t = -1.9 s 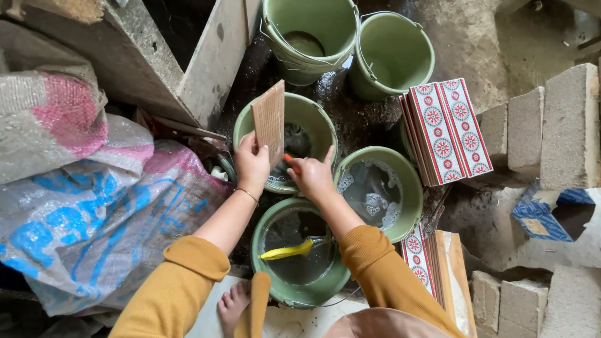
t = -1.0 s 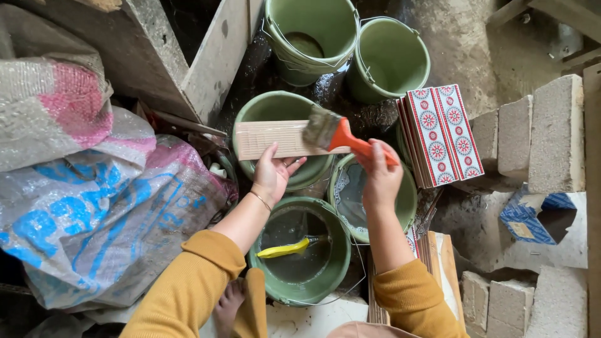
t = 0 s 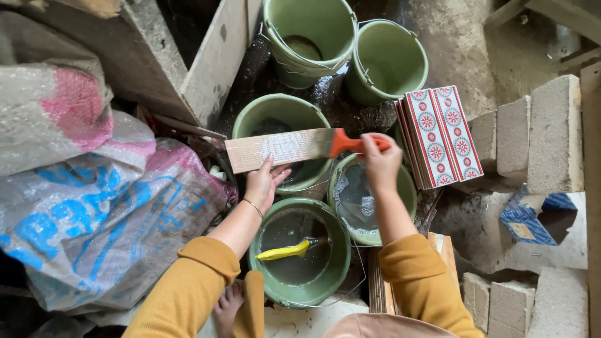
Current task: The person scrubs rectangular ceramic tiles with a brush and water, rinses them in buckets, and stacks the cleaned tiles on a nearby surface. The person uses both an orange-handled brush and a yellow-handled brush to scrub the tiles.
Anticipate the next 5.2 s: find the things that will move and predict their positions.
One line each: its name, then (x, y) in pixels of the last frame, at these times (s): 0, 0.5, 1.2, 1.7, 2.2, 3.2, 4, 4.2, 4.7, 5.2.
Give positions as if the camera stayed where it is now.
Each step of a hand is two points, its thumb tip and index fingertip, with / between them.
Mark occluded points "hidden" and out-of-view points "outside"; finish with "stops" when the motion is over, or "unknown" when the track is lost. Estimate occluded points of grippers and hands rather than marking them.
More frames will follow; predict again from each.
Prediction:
red patterned rectangular ceramic tile: (278, 148) (276, 149) (274, 149) (284, 136) (279, 136) (276, 130) (283, 142) (298, 147) (298, 146) (291, 151)
orange-handled brush: (344, 143) (346, 145) (313, 138) (323, 158) (310, 155) (312, 141) (319, 162) (336, 146) (332, 136) (318, 145)
left hand: (271, 152)/(276, 158) (269, 151)/(273, 157) (275, 153)/(274, 158) (281, 141)/(276, 134) (279, 132)/(276, 112) (256, 132)/(256, 123) (268, 140)/(271, 131) (291, 148)/(292, 138) (290, 149)/(294, 143) (281, 153)/(288, 144)
right hand: (362, 135)/(366, 136) (367, 139)/(369, 139) (335, 132)/(336, 131) (333, 157)/(332, 154) (314, 160)/(316, 158) (345, 146)/(343, 143) (333, 165)/(332, 162) (358, 152)/(359, 149) (357, 143)/(355, 143) (339, 144)/(336, 144)

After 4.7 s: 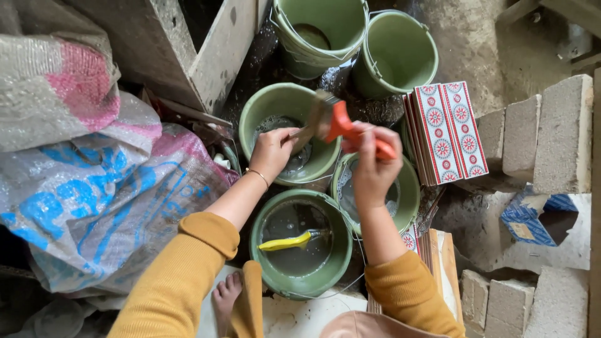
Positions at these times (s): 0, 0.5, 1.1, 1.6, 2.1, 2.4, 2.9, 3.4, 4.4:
red patterned rectangular ceramic tile: (304, 135) (297, 140) (290, 141) (295, 132) (290, 141) (277, 152) (265, 136) (272, 146) (281, 139)
orange-handled brush: (343, 125) (328, 133) (350, 139) (356, 131) (352, 137) (302, 147) (309, 132) (312, 150) (338, 136)
left hand: (296, 138)/(301, 132) (286, 141)/(294, 133) (288, 147)/(289, 141) (293, 135)/(298, 129) (284, 144)/(288, 142) (278, 153)/(278, 151) (269, 144)/(252, 107) (272, 152)/(280, 136) (265, 142)/(266, 127)
right hand: (369, 132)/(366, 132) (350, 133)/(346, 134) (383, 138)/(380, 139) (395, 130)/(394, 131) (375, 132)/(373, 133) (304, 158)/(306, 149) (344, 134)/(336, 130) (340, 145)/(336, 142) (355, 142)/(355, 136)

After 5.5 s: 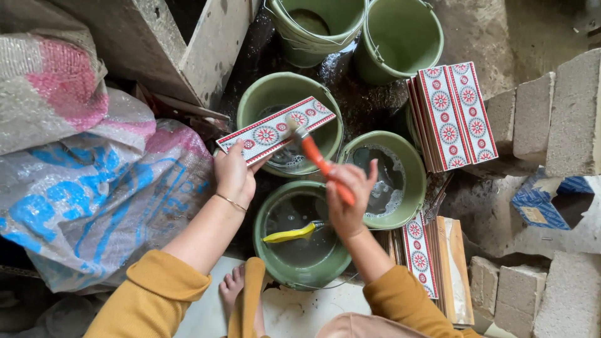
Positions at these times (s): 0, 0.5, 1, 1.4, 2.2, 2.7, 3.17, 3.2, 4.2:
red patterned rectangular ceramic tile: (276, 131) (316, 142) (316, 147) (311, 143) (303, 140) (304, 142) (295, 138) (300, 140) (293, 161)
orange-handled brush: (314, 153) (370, 109) (323, 99) (373, 135) (357, 154) (364, 140) (328, 148) (321, 155) (341, 144)
left hand: (240, 137)/(237, 138) (283, 155)/(276, 136) (304, 166)/(308, 143) (310, 178)/(318, 155) (313, 153)/(323, 134) (304, 150)/(316, 139) (296, 150)/(305, 147) (296, 150)/(303, 152) (288, 167)/(290, 166)
right hand: (326, 182)/(328, 174) (399, 131)/(390, 126) (355, 116)/(351, 106) (404, 143)/(401, 138) (376, 172)/(376, 168) (387, 155)/(387, 149) (352, 165)/(354, 161) (340, 169)/(342, 166) (376, 152)/(374, 148)

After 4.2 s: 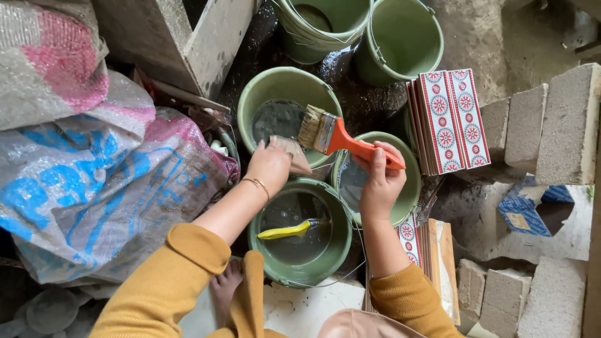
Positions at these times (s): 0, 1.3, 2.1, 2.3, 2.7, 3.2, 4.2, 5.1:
red patterned rectangular ceramic tile: (291, 155) (285, 127) (313, 125) (326, 121) (322, 121) (320, 115) (298, 112) (288, 141)
orange-handled brush: (344, 140) (330, 136) (380, 125) (321, 140) (325, 138) (347, 136) (314, 146) (339, 136)
left hand: (286, 161)/(289, 160) (265, 116)/(271, 146) (262, 112)/(289, 118) (268, 116)/(291, 118) (267, 116)/(290, 121) (272, 109)/(290, 119) (283, 122)/(281, 116) (283, 142)/(290, 143)
right hand: (379, 150)/(377, 145) (354, 147)/(354, 143) (404, 129)/(401, 130) (352, 140)/(351, 140) (358, 137)/(361, 136) (383, 140)/(386, 138) (323, 148)/(325, 144) (367, 142)/(367, 133)

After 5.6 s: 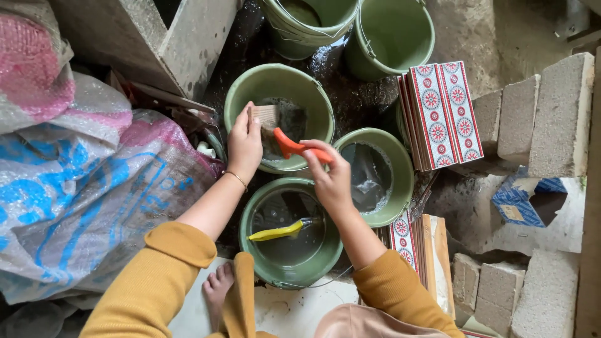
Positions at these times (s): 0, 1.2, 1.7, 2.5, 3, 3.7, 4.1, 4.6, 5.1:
red patterned rectangular ceramic tile: (264, 117) (266, 109) (284, 114) (309, 184) (296, 216) (287, 216) (297, 223) (289, 221) (339, 240)
orange-handled brush: (287, 145) (333, 134) (302, 124) stops
yellow-handled brush: (290, 229) (290, 229) (290, 229) (290, 229) (280, 228) (312, 232) (327, 220) (325, 227) (344, 233)
left hand: (255, 119)/(250, 102) (214, 94)/(215, 77) (251, 97)/(252, 75) (325, 134)/(330, 121) (278, 190)/(274, 176) (277, 197)/(272, 181) (289, 203)/(291, 187) (302, 210)/(288, 191) (336, 234)/(333, 213)
right hand: (306, 153)/(302, 144) (359, 138)/(363, 135) (332, 145)/(340, 130) (306, 231)/(303, 220) (286, 260)/(293, 245) (307, 241)/(315, 230) (351, 213)/(348, 212) (345, 223)/(342, 222) (338, 232)/(335, 228)

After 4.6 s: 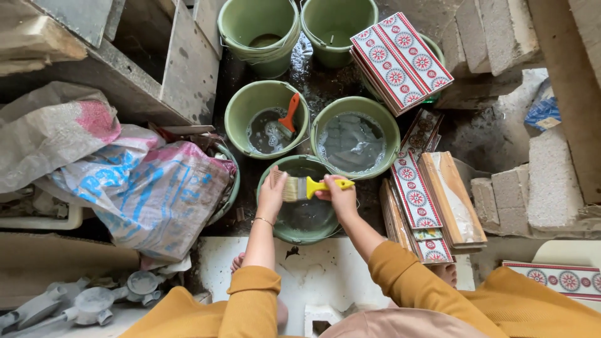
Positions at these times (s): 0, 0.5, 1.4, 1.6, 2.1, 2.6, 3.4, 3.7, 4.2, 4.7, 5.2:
red patterned rectangular ceramic tile: (283, 188) (292, 174) (292, 165) (292, 161) (292, 159) (292, 159) (293, 159) (292, 162) stops
yellow-handled brush: (315, 186) (329, 185) (322, 198) (315, 203) (317, 160) (325, 151) (295, 167) (290, 167) (329, 140) (330, 145) (317, 143)
left hand: (287, 175)/(277, 167) (282, 168)/(284, 157) (262, 194)/(285, 186) (263, 193)/(283, 182) (288, 186)/(267, 154) unknown
right hand: (327, 176)/(328, 178) (319, 183)/(320, 183) (311, 201)/(312, 199) (309, 208)/(310, 202) (326, 152)/(323, 150) (337, 145)/(337, 144) (300, 164)/(302, 160) (297, 162)/(298, 159) (344, 130)/(345, 131) (344, 136)/(345, 136) (330, 140)/(330, 138)

